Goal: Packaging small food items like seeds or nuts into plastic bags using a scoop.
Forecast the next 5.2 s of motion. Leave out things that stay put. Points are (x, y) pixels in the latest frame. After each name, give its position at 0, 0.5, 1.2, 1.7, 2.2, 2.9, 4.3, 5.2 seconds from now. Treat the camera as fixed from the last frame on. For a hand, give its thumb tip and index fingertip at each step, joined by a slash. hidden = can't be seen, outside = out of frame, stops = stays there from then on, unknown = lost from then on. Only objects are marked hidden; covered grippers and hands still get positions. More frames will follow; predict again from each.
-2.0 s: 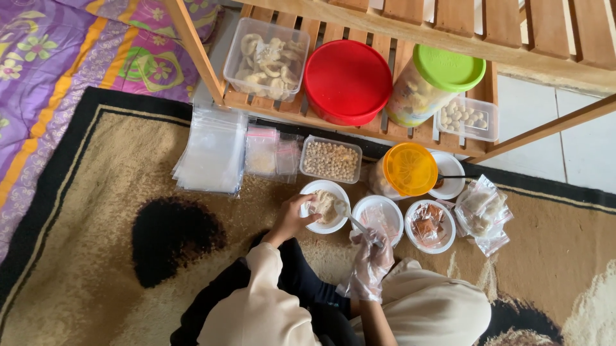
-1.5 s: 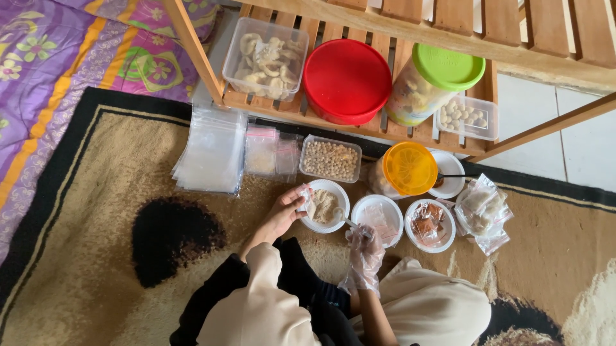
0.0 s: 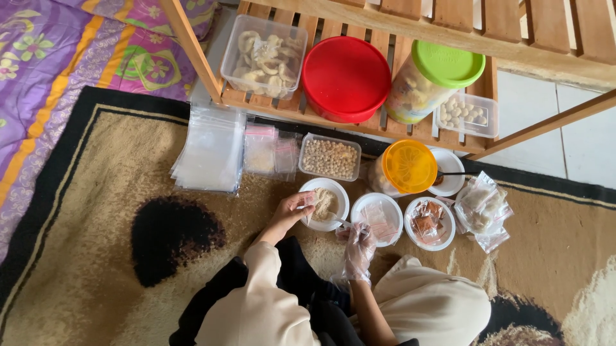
white plastic spoon: (339, 220) (337, 221) (337, 221) (336, 220) (347, 218) (328, 223) (337, 218) (331, 239)
small clear bag of beige powder: (308, 207) (307, 207) (304, 208) (303, 210) (309, 209) (315, 212) (296, 197) (315, 212)
left hand: (314, 206)/(312, 191) (315, 207)/(313, 192) (322, 213)/(316, 195) (322, 215)/(317, 197) (320, 217)/(316, 198) (324, 222)/(323, 201) (305, 202)/(297, 185) (308, 200)/(327, 201)
right hand: (355, 222)/(348, 228) (351, 224)/(345, 231) (351, 226)/(345, 230) (354, 226)/(345, 231) (367, 228)/(356, 232) (335, 240)/(333, 232) (350, 212)/(347, 217) (345, 229)/(356, 209)

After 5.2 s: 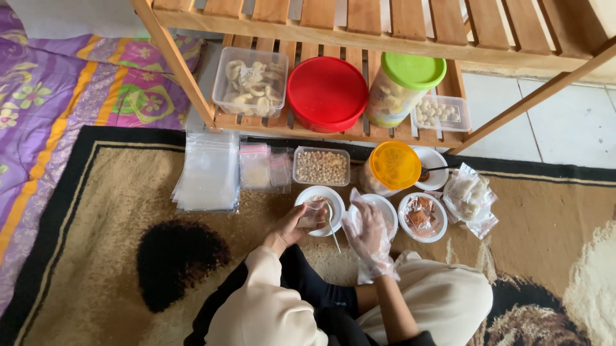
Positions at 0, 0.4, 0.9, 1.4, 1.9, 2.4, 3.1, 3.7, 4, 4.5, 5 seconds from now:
small clear bag of beige powder: (314, 213) (322, 217) (338, 214) (342, 214) (343, 201) (328, 205) (330, 208) (325, 211) stops
left hand: (305, 202)/(324, 202) (315, 210)/(331, 206) (342, 221)/(342, 205) (339, 212)/(342, 208) (336, 200)/(338, 199) (321, 201)/(323, 201) (324, 202)/(330, 201) (320, 205)/(325, 202) (321, 206)/(325, 204) (315, 204)/(319, 204) (317, 203)/(322, 200)
right hand: (343, 222)/(351, 203) (325, 217)/(322, 205) (343, 209)/(345, 206) (354, 214)/(352, 209) (353, 203)/(350, 200) (334, 207)/(334, 205) (333, 204)/(336, 203) (332, 203)/(329, 204) (328, 205)/(327, 207) (337, 203)/(335, 207) (332, 202)/(336, 201)

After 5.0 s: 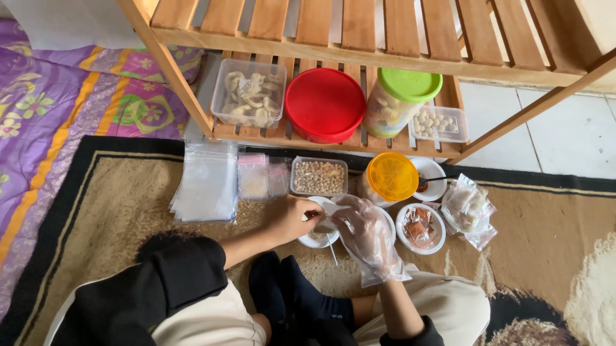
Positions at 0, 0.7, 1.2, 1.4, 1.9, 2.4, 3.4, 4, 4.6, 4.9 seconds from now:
small clear bag of beige powder: (324, 223) (395, 171) (388, 182) stops
left hand: (318, 218)/(322, 215) (305, 223)/(310, 214) (310, 219)/(316, 213) (319, 218)/(324, 213) (322, 222)/(328, 219) (316, 227)/(322, 224) (259, 217)/(271, 204) (246, 206)/(245, 202) (247, 200)/(247, 197) (249, 195)/(244, 177)
right hand: (333, 219)/(336, 217) (398, 175)/(397, 172) (423, 221)/(428, 217) (409, 229)/(423, 211) (415, 230)/(433, 210) (434, 217)/(436, 204) (303, 192)/(301, 184) (274, 163)/(275, 165) (273, 173)/(280, 176) (271, 173)/(271, 167)

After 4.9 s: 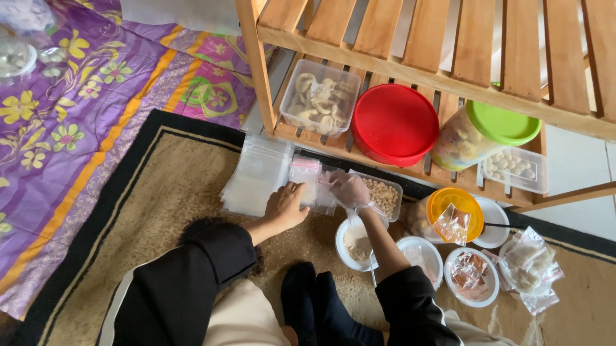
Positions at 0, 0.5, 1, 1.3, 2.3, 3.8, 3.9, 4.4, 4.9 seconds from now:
small clear zip bag: (326, 187) (331, 198) (341, 218) (346, 219) (359, 225) (350, 242) (350, 241) (348, 243) (307, 217)
left hand: (307, 209)/(305, 189) (331, 212)/(331, 187) (337, 228)/(350, 203) (337, 229)/(355, 206) (347, 227)/(356, 221) (363, 245)/(363, 242) (362, 239)/(361, 239) (359, 245)/(357, 242) (326, 228)/(322, 216)
right hand: (329, 189)/(329, 182) (330, 205)/(328, 204) (351, 229)/(349, 228) (357, 231)/(357, 229) (353, 231)/(363, 219) (351, 256)/(347, 246) (354, 253)/(349, 243) (349, 254)/(347, 246) (370, 201)/(368, 194)

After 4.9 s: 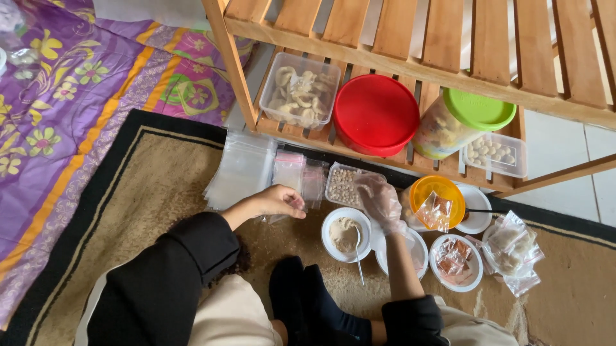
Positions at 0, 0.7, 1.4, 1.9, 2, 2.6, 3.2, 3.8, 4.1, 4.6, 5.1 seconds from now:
small clear zip bag: (289, 208) (272, 196) (269, 200) (267, 201) (277, 200) (316, 219) (332, 228) (327, 228) (308, 214) (304, 209) (304, 207)
clear rectangular container lid: (352, 185) (358, 188) (348, 172) (372, 119) (377, 118) (375, 123) stops
left hand: (307, 218)/(304, 207) (289, 205)/(284, 194) (285, 208)/(280, 195) (285, 206)/(282, 194) (292, 207)/(289, 194) (308, 205)/(333, 208) (329, 219)/(349, 223) (334, 234)/(339, 223) (320, 221)/(317, 207) (318, 219)/(311, 205) (317, 216)/(309, 202)
right hand: (353, 190)/(350, 183) (325, 188)/(327, 180) (330, 175)/(332, 174) (350, 137)/(353, 147) (357, 129)/(362, 139) (369, 188)/(365, 191) (351, 205)/(350, 206) (377, 187)/(370, 200) (387, 185)/(380, 195) (362, 191)/(360, 193) (368, 188)/(366, 190)

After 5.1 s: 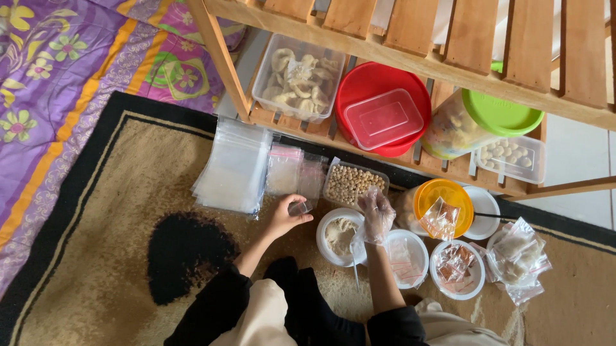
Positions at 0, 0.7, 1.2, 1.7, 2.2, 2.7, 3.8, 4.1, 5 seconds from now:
right hand: (370, 191)/(368, 192) (366, 198)/(365, 203) (363, 197)/(364, 197) (360, 195)/(358, 197) (372, 196)/(370, 200) (346, 197)/(346, 202) (368, 191)/(369, 194) (370, 192)/(372, 195) (340, 199)/(342, 200)

